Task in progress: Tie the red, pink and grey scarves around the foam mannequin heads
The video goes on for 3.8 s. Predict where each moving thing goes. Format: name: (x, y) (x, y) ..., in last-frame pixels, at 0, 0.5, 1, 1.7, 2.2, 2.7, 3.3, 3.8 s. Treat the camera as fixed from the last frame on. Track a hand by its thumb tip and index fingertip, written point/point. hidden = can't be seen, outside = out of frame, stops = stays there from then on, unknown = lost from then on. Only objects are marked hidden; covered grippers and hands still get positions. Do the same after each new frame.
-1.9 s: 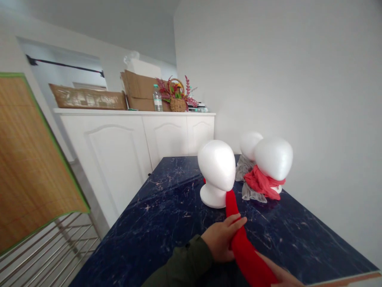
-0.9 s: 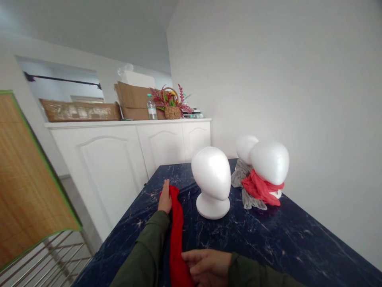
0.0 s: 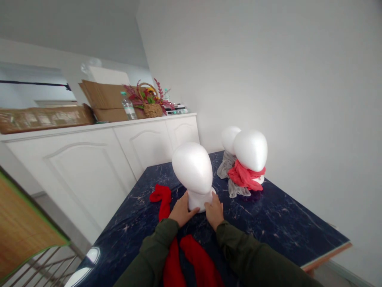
white foam mannequin head: (193, 173) (175, 171) (113, 179) (122, 177) stops
left hand: (196, 207)/(189, 191) (183, 193)/(176, 190) (135, 197)/(116, 202) (139, 196)/(120, 200) (173, 205)/(163, 192) (203, 250)/(205, 225) (203, 252)/(197, 255) (202, 246)/(197, 255)
right hand: (209, 202)/(213, 191) (197, 213)/(195, 196) (194, 220)/(194, 201) (194, 223)/(192, 204) (235, 183)/(235, 180) (259, 180)/(262, 182) (251, 178)/(260, 176) unknown

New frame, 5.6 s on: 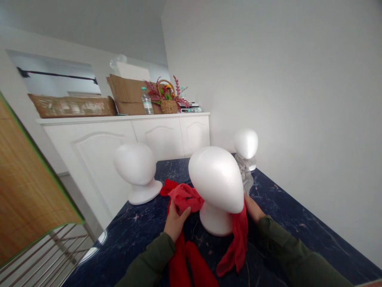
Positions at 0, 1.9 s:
pink scarf: (186, 199) (160, 241)
left hand: (190, 205)/(182, 195) (161, 185)/(164, 183)
right hand: (240, 192)/(234, 193) outside

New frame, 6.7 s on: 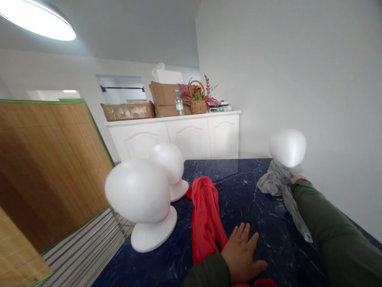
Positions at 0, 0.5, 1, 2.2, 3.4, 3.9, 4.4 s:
white foam mannequin head: (288, 152) (297, 152) (319, 152) (299, 185) (282, 192) stops
grey scarf: (277, 182) (275, 185) (272, 191) (247, 224) (263, 235) (266, 242) (269, 249)

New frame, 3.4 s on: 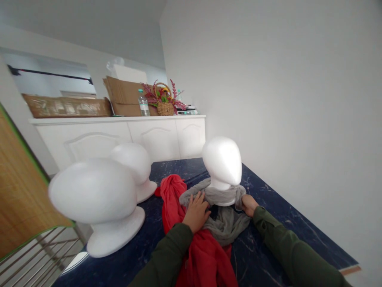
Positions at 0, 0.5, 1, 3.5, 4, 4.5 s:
white foam mannequin head: (222, 167) (222, 167) (222, 167) (222, 167) (222, 167) (236, 176)
grey scarf: (221, 212) (222, 215) (224, 219) outside (186, 226) (186, 211)
left hand: (209, 213)/(209, 209) (228, 232)/(233, 220) (208, 220)/(205, 205) (228, 262)/(236, 256) (174, 191)/(176, 184) (204, 228)/(203, 212)

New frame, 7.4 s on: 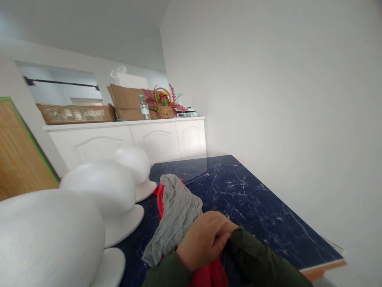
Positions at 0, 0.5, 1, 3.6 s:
left hand: (224, 235)/(230, 225) (225, 212)/(226, 211) (222, 208)/(223, 210) unknown

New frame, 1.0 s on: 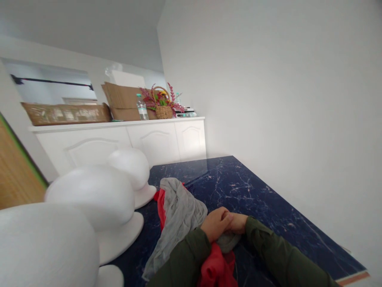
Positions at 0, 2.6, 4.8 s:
white foam mannequin head: (48, 249) hidden (217, 173)
grey scarf: (178, 217) (178, 217) (188, 231)
right hand: (216, 233)/(211, 230) (216, 228)/(202, 226) (218, 219)/(213, 213)

